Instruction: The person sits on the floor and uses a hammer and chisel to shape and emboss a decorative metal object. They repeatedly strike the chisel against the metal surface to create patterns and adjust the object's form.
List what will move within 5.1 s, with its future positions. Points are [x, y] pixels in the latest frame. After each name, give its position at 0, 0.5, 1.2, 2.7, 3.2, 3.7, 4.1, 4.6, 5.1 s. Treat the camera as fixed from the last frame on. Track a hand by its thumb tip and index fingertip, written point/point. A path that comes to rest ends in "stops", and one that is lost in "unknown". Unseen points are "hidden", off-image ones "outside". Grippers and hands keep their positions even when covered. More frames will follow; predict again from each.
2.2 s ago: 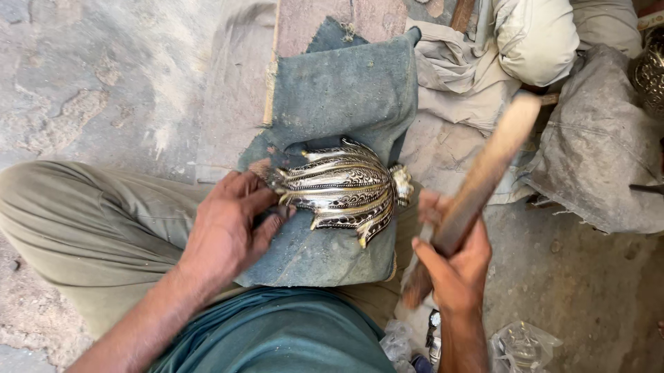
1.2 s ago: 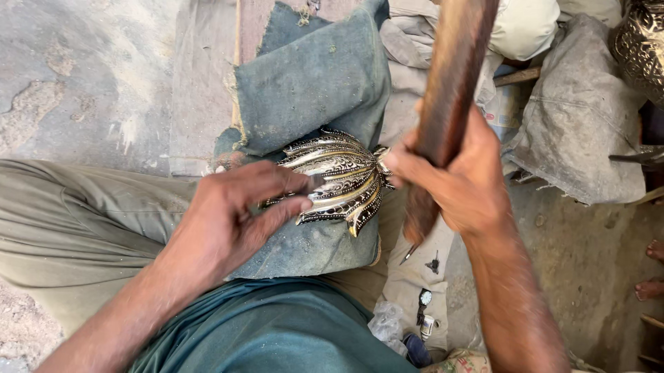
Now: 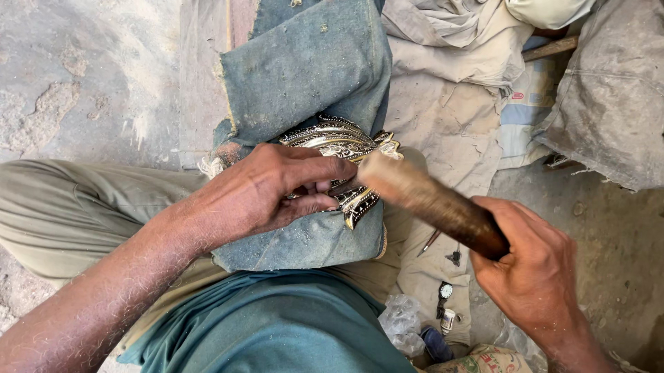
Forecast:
wooden mallet stick: [441, 207] [522, 178] [442, 200] [511, 183] [445, 205] [490, 185] [493, 178] [431, 207] [491, 181]
embossed brass flower ornament: [335, 168] [338, 169] [337, 167] [351, 171] [350, 168] [345, 172] stops
left hand: [338, 208]/[357, 171] [340, 208]/[359, 167] [336, 203]/[355, 171] [339, 210]/[358, 177] [337, 216]/[358, 179] [330, 220]/[356, 180] stops
right hand: [473, 239]/[481, 206] [473, 232]/[485, 204] [469, 227]/[471, 197] [472, 230]/[487, 206] [461, 238]/[467, 210] [457, 229]/[469, 208] [456, 232]/[463, 207] [457, 230]/[460, 203] [454, 228]/[464, 200]

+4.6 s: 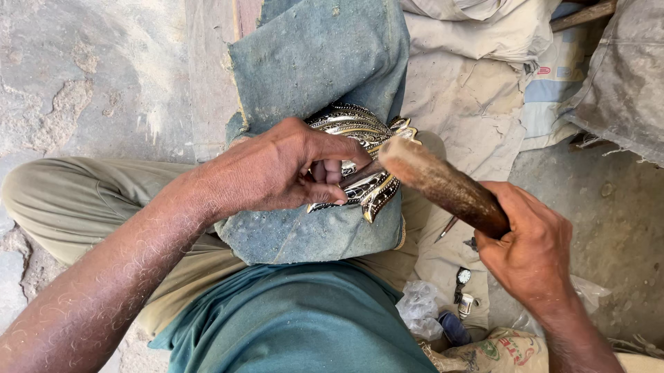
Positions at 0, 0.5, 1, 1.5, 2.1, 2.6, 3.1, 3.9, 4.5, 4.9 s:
wooden mallet stick: [448, 190] [514, 159] [449, 180] [496, 150] [492, 162] [591, 203] [446, 215] [450, 220] [537, 186] [481, 160]
small steel chisel: [360, 175] [360, 172] [359, 170] [358, 166] [357, 173] [365, 164] [362, 185] [372, 190] [350, 153] [358, 161]
left hand: [343, 203]/[373, 164] [343, 203]/[373, 163] [344, 202]/[373, 159] [345, 198]/[376, 156] [348, 197]/[375, 160] [352, 198]/[361, 164] [358, 204]/[375, 170] [357, 208]/[385, 182] [341, 187]/[358, 143] [346, 188]/[365, 146]
right hand: [477, 213]/[479, 184] [473, 211]/[484, 180] [480, 207]/[480, 174] [480, 203]/[490, 165] [489, 201]/[504, 172] [502, 237]/[534, 183] [455, 253]/[481, 230] [456, 257]/[476, 241] [466, 246]/[486, 206] [481, 214]/[512, 159]

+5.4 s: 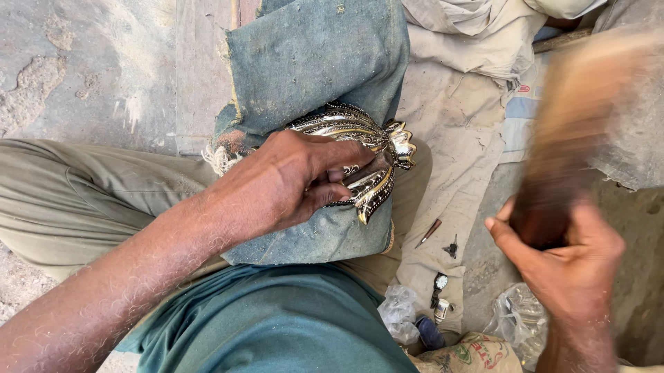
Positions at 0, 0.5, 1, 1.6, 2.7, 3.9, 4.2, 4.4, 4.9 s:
wooden mallet stick: [569, 145] [530, 253] [534, 174] [440, 200] [505, 176] [436, 190] [422, 197] [418, 204] [468, 194]
small steel chisel: [365, 170] [316, 131] [339, 150] [338, 168] [343, 159] [340, 165] [332, 170] [330, 174] [342, 169]
left hand: [345, 197]/[375, 156] [314, 166]/[325, 125] [333, 178]/[344, 150] [334, 187]/[347, 158] [332, 180]/[347, 144] [327, 183]/[339, 154] [327, 185]/[344, 157] stops
right hand: [486, 222]/[512, 183] [416, 231]/[458, 210] [453, 238]/[479, 202] [461, 231]/[495, 171] [455, 223]/[492, 171] [452, 231]/[481, 204] [441, 239]/[465, 215] [440, 237]/[466, 213] [436, 230]/[458, 214]

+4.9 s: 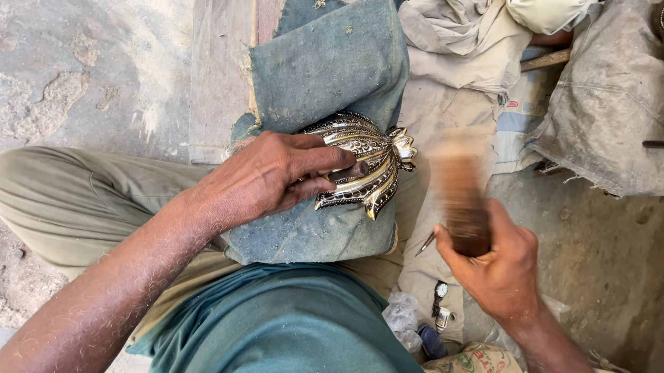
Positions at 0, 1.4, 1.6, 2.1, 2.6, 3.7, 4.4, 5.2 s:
wooden mallet stick: [464, 197] [476, 179] [484, 174] [423, 184] [460, 175] [426, 192] [445, 173] [447, 166]
small steel chisel: [349, 172] [350, 165] [351, 166] [346, 162] [344, 163] [343, 163] [339, 158] [340, 155]
left hand: [336, 190]/[354, 161] [333, 185]/[353, 155] [334, 186]/[355, 157] [332, 181]/[352, 152] [333, 183]/[349, 153] [328, 188]/[344, 156] [323, 184]/[341, 151] [321, 180]/[346, 148]
right hand: [435, 231]/[455, 215] [442, 220]/[461, 208] [438, 218]/[458, 206] [440, 220]/[456, 207] [447, 219]/[463, 206] [441, 227]/[458, 212] [432, 221]/[446, 197] [433, 217]/[447, 194]

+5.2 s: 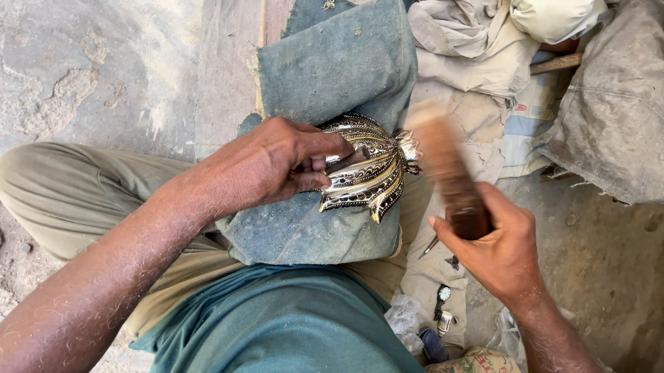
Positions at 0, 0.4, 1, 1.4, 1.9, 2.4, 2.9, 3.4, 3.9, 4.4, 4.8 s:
wooden mallet stick: [453, 174] [431, 181] [476, 180] [451, 176] [416, 190] [470, 179] [416, 190] [460, 175] [553, 193] [536, 251] [520, 165]
small steel chisel: [348, 161] [346, 160] [340, 163] [342, 164] [342, 163] [342, 162] [342, 162] [337, 162] [328, 131] [303, 134] [305, 128]
left hand: [328, 185]/[354, 153] [331, 186]/[350, 151] [325, 187]/[348, 156] [322, 187]/[343, 162] [321, 185]/[343, 158] [324, 186]/[350, 155] [328, 183]/[350, 155] [322, 187]/[336, 160] [307, 169]/[323, 136] [313, 174]/[313, 143] [309, 165]/[309, 134]
right hand: [437, 225]/[452, 202] [433, 228]/[450, 210] [433, 227]/[452, 212] [430, 229]/[448, 216] [427, 228]/[444, 214] [423, 225]/[438, 207] [423, 225]/[439, 208] [426, 222]/[442, 208] [452, 231]/[472, 216] [405, 223]/[430, 220] [400, 201]/[421, 192]

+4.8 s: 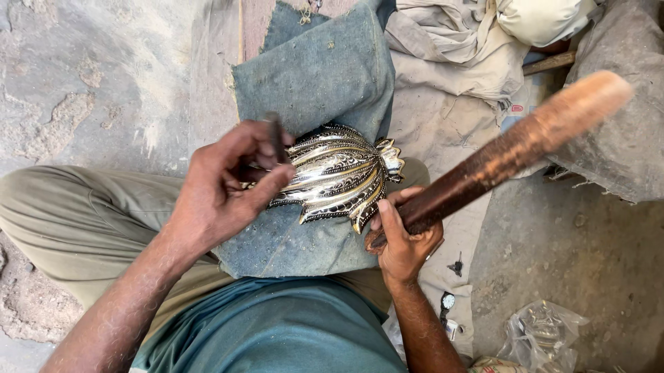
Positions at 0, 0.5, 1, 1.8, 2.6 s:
wooden mallet stick: [498, 161] [439, 145] [448, 91] [413, 70] [406, 225]
small steel chisel: [277, 139] [256, 77] [276, 14] [284, 223] [241, 192]
embossed brass flower ornament: [332, 175] [330, 169] [341, 157] [336, 179] [322, 169]
left hand: [284, 174]/[282, 144] [276, 84]/[256, 74] [293, 23]/[278, 6] [304, 207]/[294, 187] [262, 183]/[262, 176]
right hand: [384, 204]/[404, 193] [386, 184]/[398, 177] [392, 139]/[403, 133] [369, 127]/[392, 105] [394, 257]/[416, 227]

